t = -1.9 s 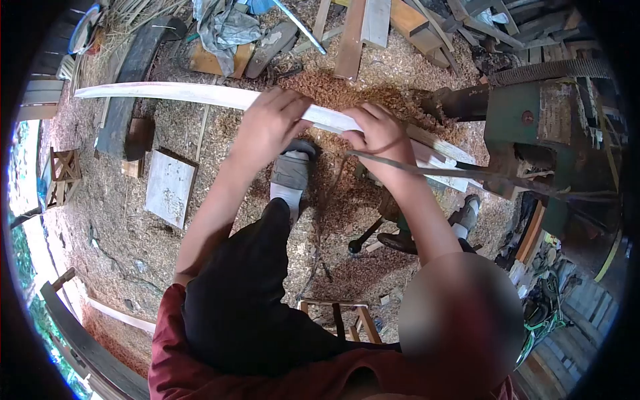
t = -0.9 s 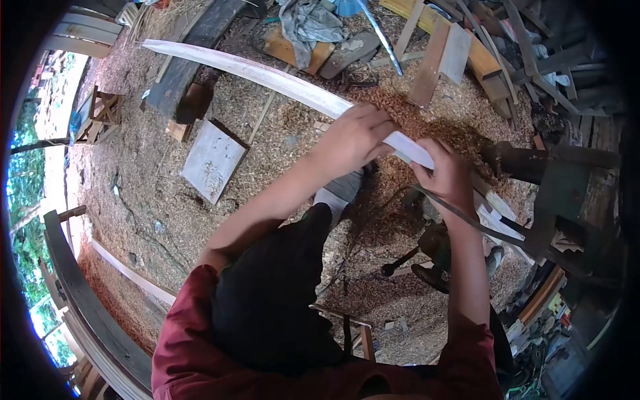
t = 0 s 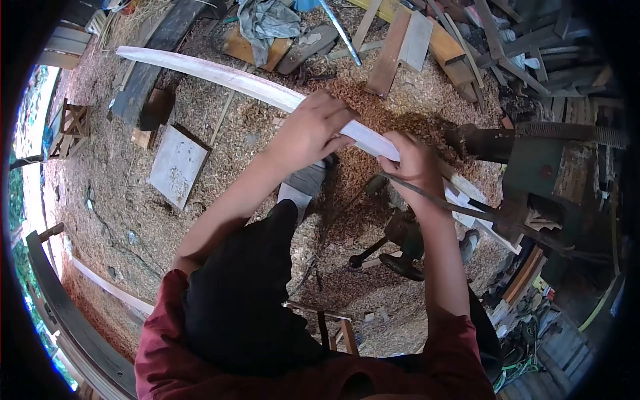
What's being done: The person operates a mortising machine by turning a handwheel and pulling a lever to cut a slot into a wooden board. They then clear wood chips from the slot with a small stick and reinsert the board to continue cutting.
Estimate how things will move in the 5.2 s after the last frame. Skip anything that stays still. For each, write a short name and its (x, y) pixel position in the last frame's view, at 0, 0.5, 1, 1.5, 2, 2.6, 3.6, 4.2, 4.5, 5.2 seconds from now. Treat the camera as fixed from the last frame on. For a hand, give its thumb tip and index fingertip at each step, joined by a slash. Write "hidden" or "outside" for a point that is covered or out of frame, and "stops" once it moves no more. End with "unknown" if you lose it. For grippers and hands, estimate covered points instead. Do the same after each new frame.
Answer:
long curved pale wooden board with a slot: (368, 138) (345, 126) (356, 132) (354, 132) (362, 136) (364, 137) (485, 279) (507, 243) (501, 235) (491, 228)
left hand: (351, 143)/(353, 117) (329, 135)/(329, 110) (345, 141)/(340, 116) (343, 137)/(340, 112) (353, 144)/(349, 119) (354, 146)/(358, 124) (402, 330)/(423, 309) (496, 264)/(516, 257) (500, 248)/(515, 238) (498, 241)/(510, 234)
right hand: (378, 157)/(384, 138) (357, 144)/(360, 125) (370, 155)/(376, 135) (367, 150)/(374, 133) (372, 152)/(379, 135) (368, 150)/(371, 133) (474, 319)/(479, 305) (502, 256)/(513, 246) (506, 245)/(513, 236) (504, 246)/(511, 237)

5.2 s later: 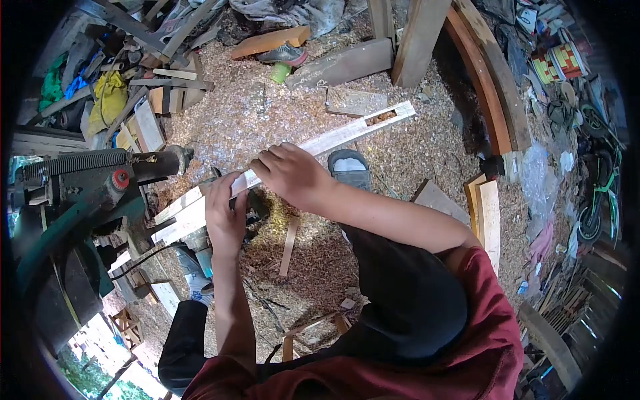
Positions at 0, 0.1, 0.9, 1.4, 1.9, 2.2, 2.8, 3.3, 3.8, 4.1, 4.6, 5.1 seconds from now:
long curved pale wooden board with a slot: (248, 180) (248, 181) (264, 170) (239, 183) (239, 183) (239, 183) (239, 183) (267, 170) (278, 166) stops
thin flat wooden stick: (289, 246) (289, 246) (289, 246) (289, 246) (288, 252) (286, 242) (347, 170) (496, 99) (467, 85) (467, 91) (456, 77) (455, 70)
left hand: (245, 192)/(238, 174) (244, 191)/(238, 174) (259, 181)/(255, 165) (251, 236)/(252, 223) (230, 246)/(231, 232) (239, 236)/(242, 226) (309, 187)/(311, 176) (360, 146)/(359, 107) (362, 140)/(363, 112) stops
right hand: (272, 178)/(259, 165) (271, 177)/(260, 165) (295, 170)/(284, 161) (283, 230)/(274, 225) (297, 228)/(295, 227) (295, 226)/(293, 226) (397, 172)/(393, 162) (448, 106)/(448, 93) (420, 104)/(417, 95) (419, 107)/(416, 101) (416, 106)/(414, 98) (418, 101)/(417, 94)

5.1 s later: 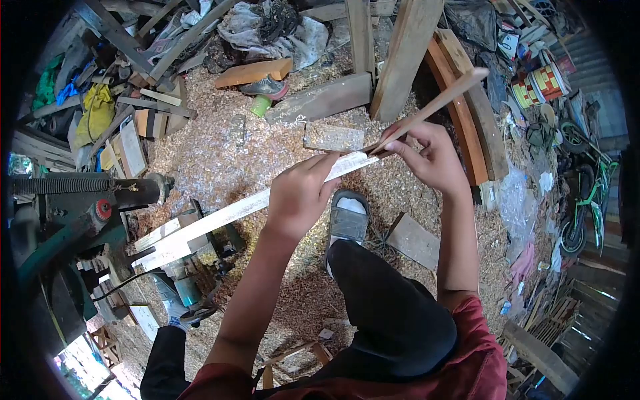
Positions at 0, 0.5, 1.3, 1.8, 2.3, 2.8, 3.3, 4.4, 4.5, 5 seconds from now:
thin flat wooden stick: (430, 109) (430, 102) (422, 107) (441, 111) (417, 101) (441, 102) (410, 92) (407, 94) (439, 107) (412, 98)

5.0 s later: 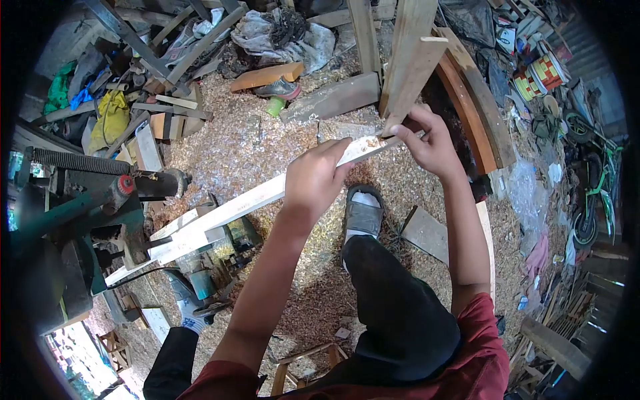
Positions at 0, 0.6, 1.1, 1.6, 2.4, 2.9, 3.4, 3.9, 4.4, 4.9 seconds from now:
long curved pale wooden board with a slot: (267, 193) (266, 192) (265, 192) (264, 192) (264, 193) (253, 202) (274, 189) (274, 189) (253, 193) (265, 191)
thin flat wooden stick: (414, 82) (420, 77) (439, 78) (388, 86) (397, 62) (370, 194) (342, 216) stops
right hand: (394, 129)/(394, 117) (398, 124)/(399, 113) (398, 120)/(397, 111) (390, 130)/(400, 126) (397, 121)/(398, 111) (406, 207)/(402, 200) (419, 166)/(411, 158) (372, 176)/(371, 151) (288, 195)/(273, 172) (294, 191)/(285, 176)

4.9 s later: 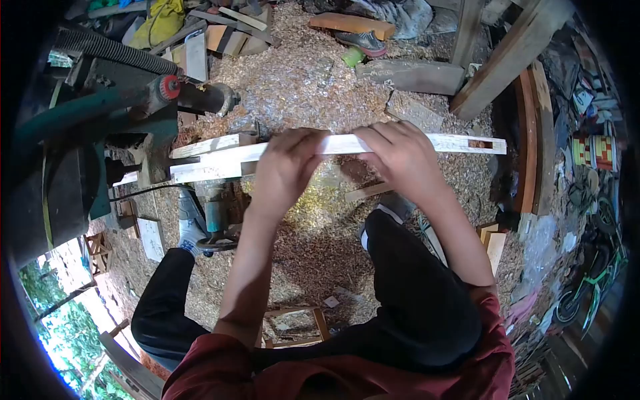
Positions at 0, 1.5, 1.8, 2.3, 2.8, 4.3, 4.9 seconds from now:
long curved pale wooden board with a slot: (335, 144) (411, 143) (442, 148) (484, 153) (392, 149) (289, 159) (300, 158)
left hand: (321, 156)/(325, 132) (405, 157)/(401, 135) (420, 157)/(417, 136) (475, 161)/(472, 143) (457, 162)/(463, 141) (288, 168)/(291, 150) (298, 166)/(304, 150)
right hand: (365, 156)/(364, 137) (429, 149)/(429, 142) (454, 155)/(457, 149) (495, 162)/(496, 151) (483, 167)/(486, 139) (327, 159)/(321, 140) (347, 159)/(340, 139)

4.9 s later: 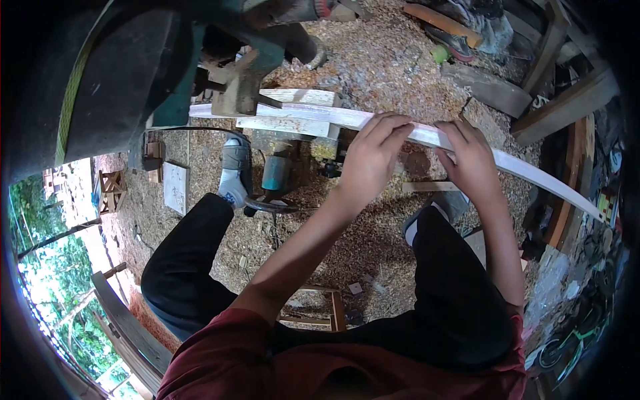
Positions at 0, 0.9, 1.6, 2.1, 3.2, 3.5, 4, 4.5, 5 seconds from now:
long curved pale wooden board with a slot: (422, 134) (431, 141) (311, 271) (311, 271) (311, 271) (378, 219) (394, 170) (392, 164) (430, 164)
dark metal handwheel: (270, 205) (270, 205) (270, 205) (277, 201) (270, 228) (271, 223) (274, 214) stops
left hand: (398, 142)/(411, 128) (396, 177)/(409, 151) (215, 197)/(230, 189) (239, 201)/(259, 182) (222, 210)/(213, 182) (262, 223)/(269, 184) (305, 161)/(317, 118) (308, 166)/(315, 122) unknown
right hand: (442, 149)/(443, 128) (440, 155)/(444, 131) (330, 256)/(325, 201) (321, 265)/(318, 227) (345, 201)/(343, 171) (351, 148)/(348, 127) (357, 128)/(355, 110) (373, 132)/(363, 111) (413, 140)/(409, 120)

